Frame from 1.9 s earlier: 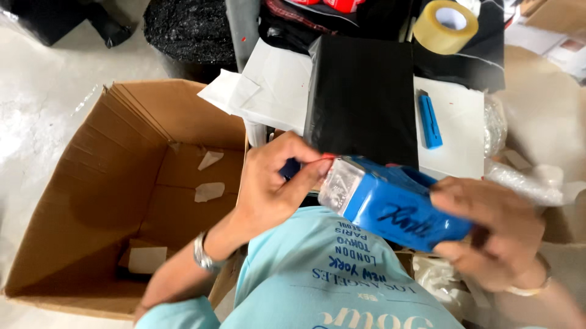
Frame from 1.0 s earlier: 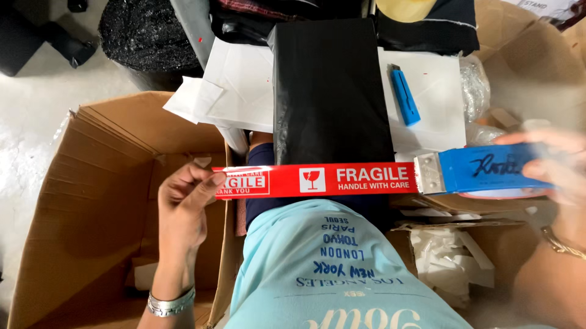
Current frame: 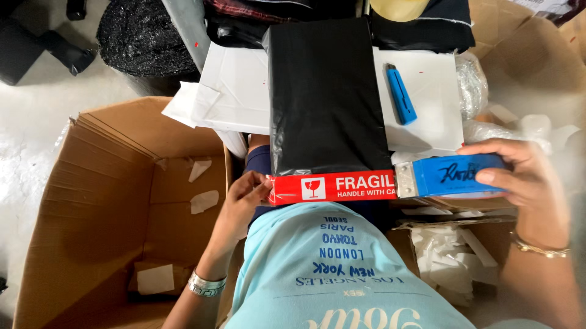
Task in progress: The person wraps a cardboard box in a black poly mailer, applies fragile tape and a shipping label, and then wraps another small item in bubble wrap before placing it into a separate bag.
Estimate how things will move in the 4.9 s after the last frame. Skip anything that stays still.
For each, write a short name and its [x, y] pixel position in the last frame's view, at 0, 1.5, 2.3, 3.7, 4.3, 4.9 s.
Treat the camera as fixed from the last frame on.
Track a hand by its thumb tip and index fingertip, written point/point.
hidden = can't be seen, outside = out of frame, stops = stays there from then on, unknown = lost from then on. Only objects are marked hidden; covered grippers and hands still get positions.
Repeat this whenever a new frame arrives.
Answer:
blue tape dispenser with red fragile tape: [453, 176] [480, 173] [500, 149] [560, 93] stops
box wrapped in black poly mailer: [328, 102] [328, 70] [327, 74] [336, 94] [401, 55] [377, 14]
left hand: [265, 184]/[266, 190] [381, 160]/[410, 148] [381, 194]/[389, 187] [270, 146]/[252, 103] outside outside
right hand: [482, 178]/[470, 156] [480, 193]/[471, 168] [416, 208]/[413, 184] [411, 151]/[425, 92] outside outside

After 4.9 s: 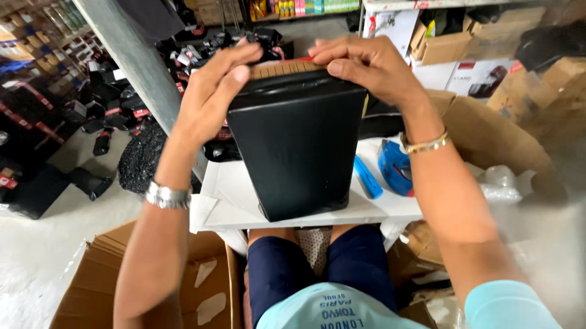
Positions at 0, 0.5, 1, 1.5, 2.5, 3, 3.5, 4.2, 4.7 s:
blue tape dispenser with red fragile tape: [396, 169] [396, 169] [396, 169] [396, 169] [416, 170] [389, 188] [367, 145] outside [430, 29]
left hand: [240, 67]/[252, 52] [286, 104]/[289, 63] [268, 75]/[277, 47] [176, 97]/[182, 81] [338, 188]/[371, 204] [347, 199]/[379, 206] [302, 162]/[297, 163] [148, 71]/[145, 75] [174, 77]/[169, 83]
right hand: [331, 67]/[321, 60] [318, 77]/[299, 60] [328, 62]/[301, 45] [394, 119]/[394, 114] [450, 192]/[425, 151] [433, 214]/[397, 169] [441, 193]/[407, 114] outside [441, 18]/[416, 21]

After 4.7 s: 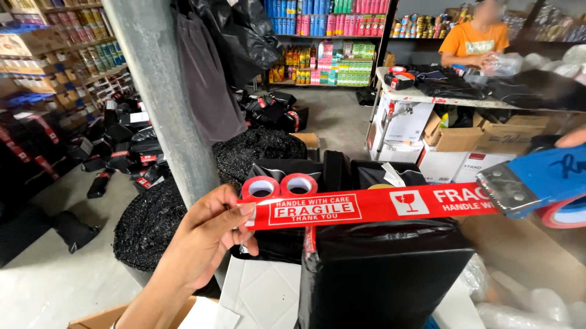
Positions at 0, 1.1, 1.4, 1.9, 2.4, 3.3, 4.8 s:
blue tape dispenser with red fragile tape: [540, 186] [466, 232] [485, 240] [577, 236] [471, 273] [480, 299] [480, 299]
box wrapped in black poly mailer: [380, 274] [380, 274] [399, 269] [423, 293] [459, 296] [383, 266] [345, 288]
white shipping label: [211, 316] [211, 316] [211, 316] [211, 316] [211, 316] [211, 316] outside
left hand: [246, 207]/[238, 213] [369, 170]/[373, 171] [498, 223]/[496, 200] [497, 261]/[451, 243] [561, 246]/[551, 202] [303, 254]/[309, 228] outside/[192, 326]
right hand: [554, 175]/[505, 160] [503, 223]/[463, 203] [527, 241]/[493, 219] [551, 235]/[522, 214] [460, 297]/[458, 267] [423, 264]/[411, 250] [380, 321]/[372, 307]

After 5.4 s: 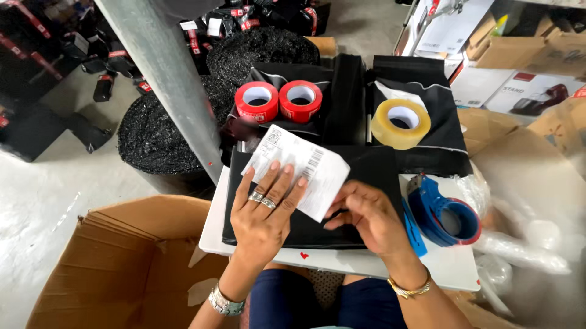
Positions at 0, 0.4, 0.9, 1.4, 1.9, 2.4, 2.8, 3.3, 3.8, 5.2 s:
white shipping label: [298, 171] [306, 180] [334, 160] [337, 164] [339, 164] [357, 171] [364, 172] [370, 184] [341, 193] [306, 199]
left hand: [286, 196]/[302, 179] [296, 200]/[314, 192] [339, 202]/[347, 175] [335, 195]/[339, 174] [333, 194]/[338, 172] [338, 197]/[344, 175] [337, 198]/[346, 177] [345, 206]/[348, 190] [311, 190]/[322, 196] [339, 223]/[348, 191]
right hand: [354, 194]/[335, 198] [353, 187]/[349, 194] [347, 192]/[342, 192] [349, 193]/[341, 192] [344, 194]/[338, 194] [348, 196]/[342, 196] [348, 198]/[347, 197] [353, 202]/[356, 197] [360, 212]/[362, 214] [349, 201]/[365, 161]

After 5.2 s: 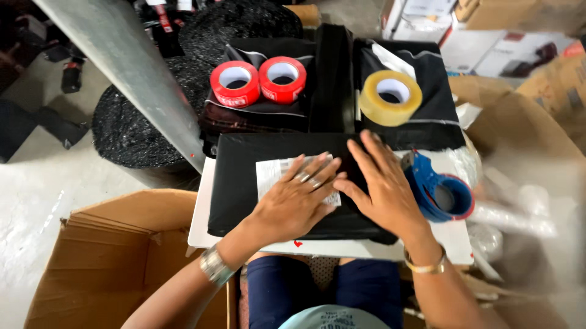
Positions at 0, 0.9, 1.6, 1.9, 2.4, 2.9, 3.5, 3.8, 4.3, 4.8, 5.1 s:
box wrapped in black poly mailer: [302, 187] [454, 7] hidden hidden hidden hidden hidden hidden hidden hidden hidden
blue utility knife: [407, 209] [407, 209] [407, 209] [407, 209] [407, 209] [407, 209] [391, 185] [388, 212] [391, 196] [347, 191] [345, 192]
small bubble-wrapped item: [524, 217] [524, 217] [524, 217] [524, 217] [486, 208] [516, 160] [327, 216] [326, 217] [331, 221] stops
left hand: [329, 206]/[337, 173] [402, 122]/[351, 17] [374, 131]/[373, 83] [460, 164]/[483, 143] [501, 195]/[507, 187] [445, 206]/[459, 144] [288, 238]/[282, 210] [298, 243]/[290, 213] [299, 248]/[290, 212] [296, 251]/[299, 203] [294, 253]/[297, 201]
right hand: [339, 183]/[354, 140] [390, 165]/[395, 133] [337, 47]/[321, 36] [469, 126]/[452, 123] [499, 223]/[506, 189] [532, 205]/[566, 165] [391, 218]/[388, 193] [390, 232]/[397, 196] [409, 205]/[408, 185] [374, 190]/[356, 186] [379, 195]/[358, 187]

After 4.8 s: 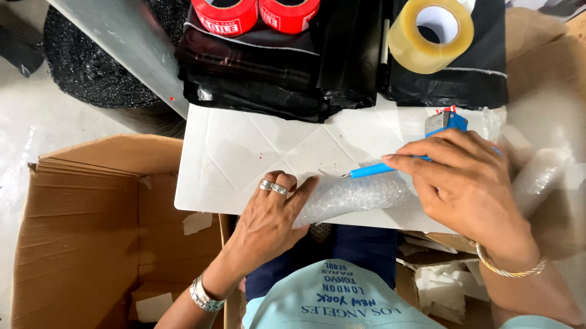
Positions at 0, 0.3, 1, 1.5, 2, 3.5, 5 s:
blue utility knife: [380, 169] [377, 170] [395, 154] [406, 144] stops
small bubble-wrapped item: [350, 195] [351, 195] [329, 177] [312, 159] [288, 143] [254, 134] [353, 174]
white paper slip: hidden hidden [327, 211] [333, 203] [336, 178] [350, 169] hidden
left hand: [306, 226]/[312, 175] [304, 227]/[311, 172] [284, 221]/[287, 179] [290, 213]/[280, 170] [282, 197]/[250, 149] [247, 180]/[207, 144] [455, 73]/[488, 56]
right hand: [412, 167]/[391, 162] [417, 174]/[392, 163] [402, 192]/[402, 126] [376, 203]/[358, 164] [374, 187]/[375, 187] [348, 186]/[345, 160] [365, 198]/[378, 155]

